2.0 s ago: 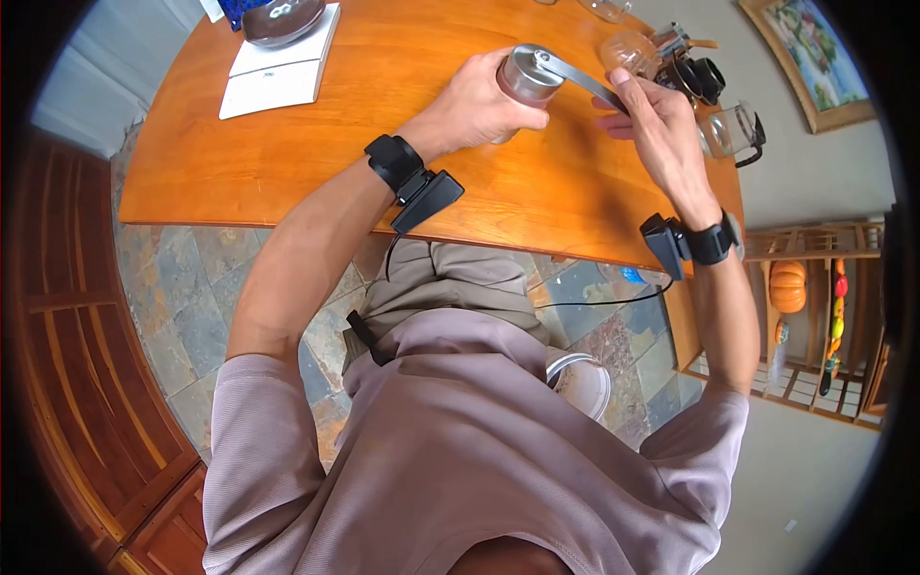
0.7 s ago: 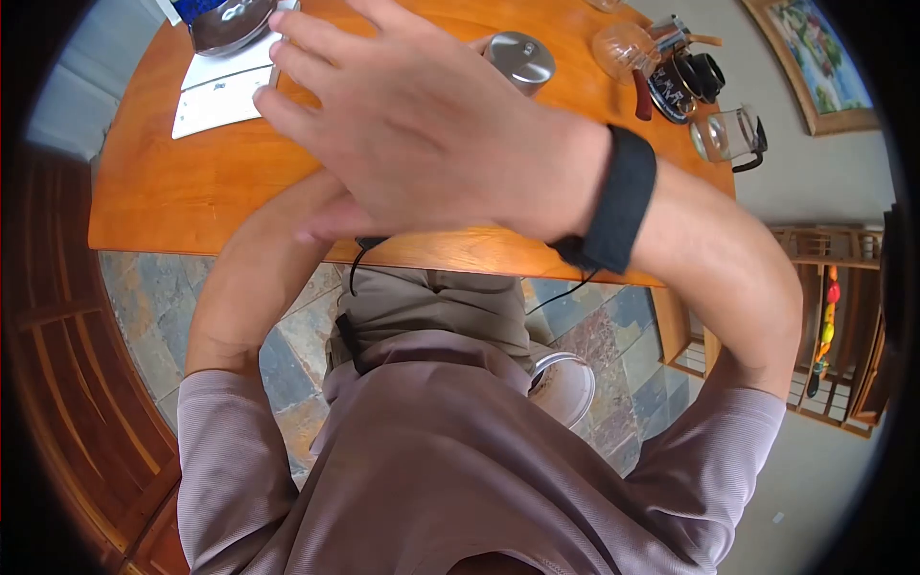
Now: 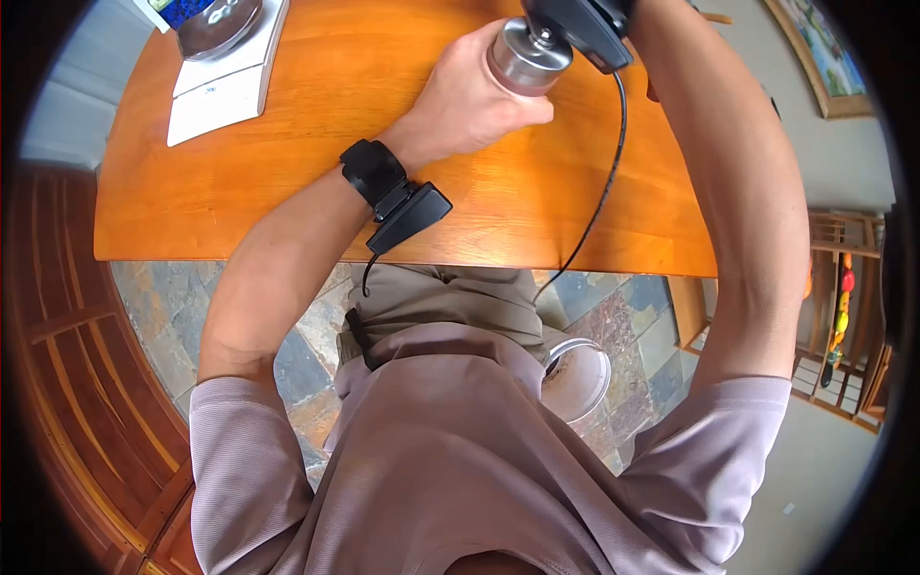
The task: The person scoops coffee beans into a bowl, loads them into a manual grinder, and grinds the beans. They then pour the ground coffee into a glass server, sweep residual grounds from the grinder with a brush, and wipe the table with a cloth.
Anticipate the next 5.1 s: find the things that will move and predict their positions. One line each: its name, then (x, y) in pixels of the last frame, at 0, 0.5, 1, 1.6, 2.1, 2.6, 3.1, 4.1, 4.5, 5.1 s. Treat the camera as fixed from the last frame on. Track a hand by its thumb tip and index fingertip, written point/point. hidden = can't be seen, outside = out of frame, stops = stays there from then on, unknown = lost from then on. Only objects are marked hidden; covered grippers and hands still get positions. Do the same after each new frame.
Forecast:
steel manual coffee grinder: (525, 50) (529, 53) (545, 56) hidden hidden (550, 77) (567, 84) (533, 53) (528, 58) (528, 59)

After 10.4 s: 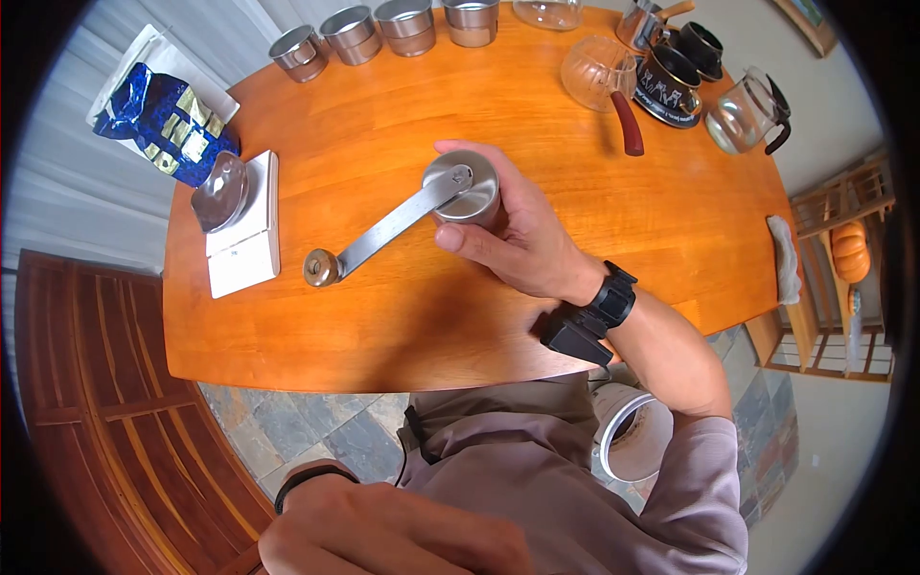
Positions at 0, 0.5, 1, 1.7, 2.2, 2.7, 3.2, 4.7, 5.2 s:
steel manual coffee grinder: (463, 188) (462, 189) (463, 189) (461, 189) (461, 191) (466, 218) (447, 239) (498, 203) (475, 192)
left hand: outside outside outside outside (495, 559)/(417, 562) (351, 243)/(314, 275) (392, 139)/(408, 109) (392, 150)/(361, 186) (552, 52)/(485, 76)
right hand: (435, 240)/(437, 158) (435, 241)/(439, 161) (435, 240)/(438, 158) (434, 240)/(439, 159) (436, 242)/(438, 161) (444, 267)/(450, 196) (443, 276)/(456, 210) (476, 203)/(484, 161) (463, 211)/(464, 174)

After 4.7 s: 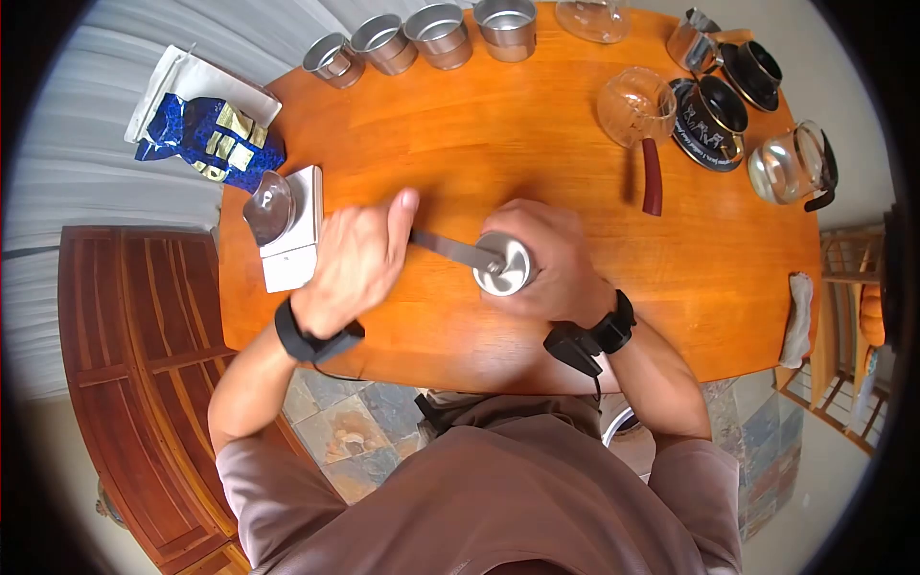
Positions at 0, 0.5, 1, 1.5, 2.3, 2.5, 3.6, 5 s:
steel manual coffee grinder: (505, 264) (480, 264) (467, 251) (553, 212) (546, 245) (538, 252) hidden (512, 280)
left hand: (415, 208)/(391, 231) (565, 134)/(498, 150) (638, 259)/(563, 251) (481, 264)/(436, 276) (535, 106)/(473, 138) (540, 104)/(476, 139) (686, 175)/(631, 171) (611, 135)/(534, 158)
right hand: (483, 267)/(492, 235) (475, 266)/(474, 242) (487, 238)/(496, 215) (521, 232)/(527, 205) (528, 253)/(534, 227) (526, 257)/(531, 230) (517, 280)/(512, 250) (494, 290)/(494, 265)

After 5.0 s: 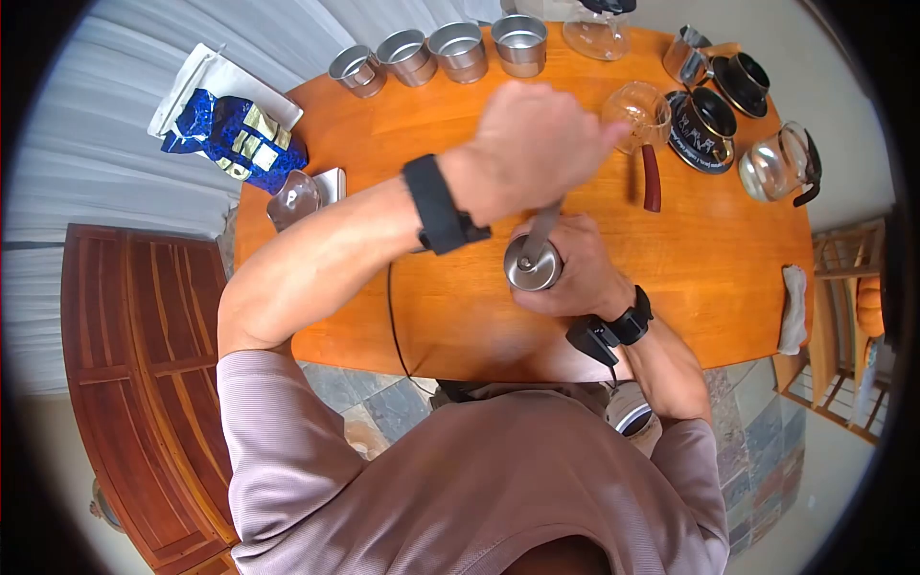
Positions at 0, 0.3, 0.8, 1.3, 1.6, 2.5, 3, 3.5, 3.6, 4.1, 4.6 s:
steel manual coffee grinder: (533, 264) (537, 253) (544, 233) (509, 279) (523, 275) (550, 235) (529, 315) (604, 215) (595, 222) (531, 342) (589, 245)
left hand: (615, 139)/(551, 159) (674, 237)/(611, 235) (555, 349)/(516, 337) (479, 161)/(434, 190) (566, 136)/(503, 165) (475, 286)/(445, 287) (602, 180)/(544, 179) (587, 336)/(544, 310) (523, 297)/(483, 286) (624, 232)/(559, 222) (565, 337)/(518, 328)
right hand: (516, 276)/(517, 252) (516, 278)/(517, 263) (518, 259)/(524, 236) (500, 292)/(504, 268) (509, 288)/(512, 263) (524, 266)/(532, 246) (519, 348)/(514, 323) (566, 245)/(571, 221) (562, 256)/(567, 229) (525, 386)/(518, 360) (571, 293)/(560, 258)

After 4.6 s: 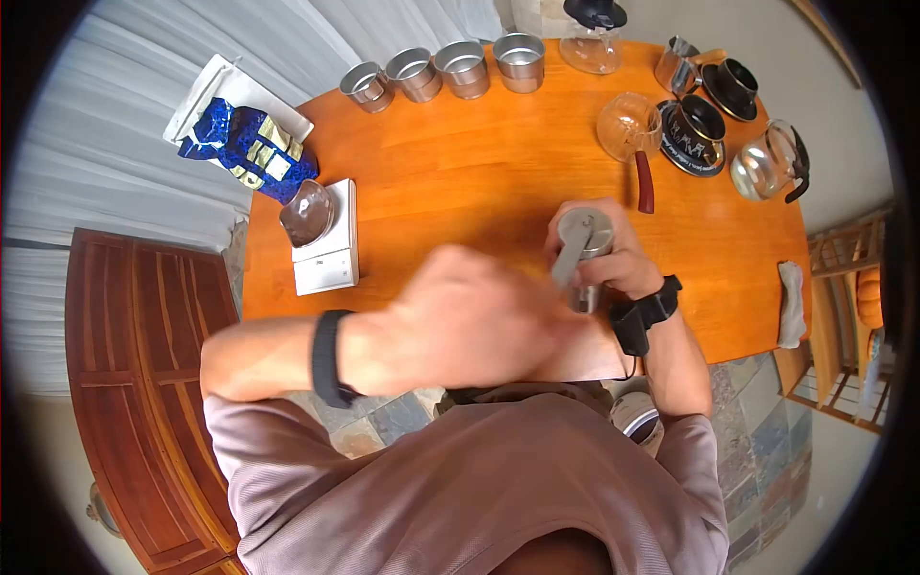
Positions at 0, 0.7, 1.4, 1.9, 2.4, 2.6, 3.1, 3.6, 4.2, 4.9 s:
steel manual coffee grinder: (585, 239) (592, 248) (540, 345) (564, 317) (553, 265) (620, 229) (585, 280) (549, 328) (536, 336) (557, 319)
left hand: (566, 322)/(522, 317) (678, 355)/(638, 340) (675, 287)/(614, 278) (513, 221)/(458, 236) (697, 335)/(651, 319) (622, 352)/(575, 323) (677, 329)/(633, 303) (588, 193)/(538, 203) (559, 201)/(510, 216) (620, 287)/(565, 277)
right hand: (570, 285)/(560, 254) (571, 301)/(566, 273) (536, 389)/(524, 364) (555, 365)/(537, 331) (540, 319)/(537, 287) (592, 275)/(585, 240) (539, 307)/(554, 287) (544, 356)/(539, 329) (531, 376)/(513, 334) (494, 344)/(499, 315)

